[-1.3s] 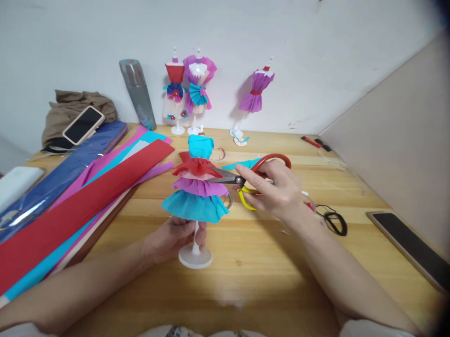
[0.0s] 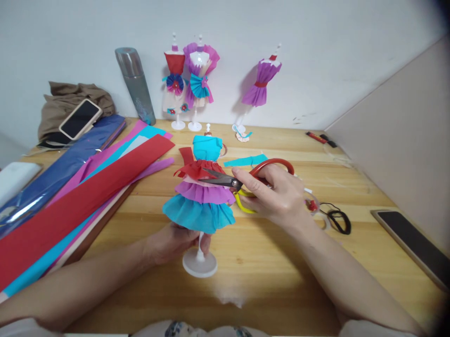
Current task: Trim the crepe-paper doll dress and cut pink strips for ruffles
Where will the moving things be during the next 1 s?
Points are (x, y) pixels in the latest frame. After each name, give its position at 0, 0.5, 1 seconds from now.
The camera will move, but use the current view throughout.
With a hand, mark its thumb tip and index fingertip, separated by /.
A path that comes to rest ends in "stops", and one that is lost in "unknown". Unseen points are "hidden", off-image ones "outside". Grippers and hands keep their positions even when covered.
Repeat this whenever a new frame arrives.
right hand: (244, 179)/(232, 170) (247, 175)/(235, 168) (252, 174)/(237, 168)

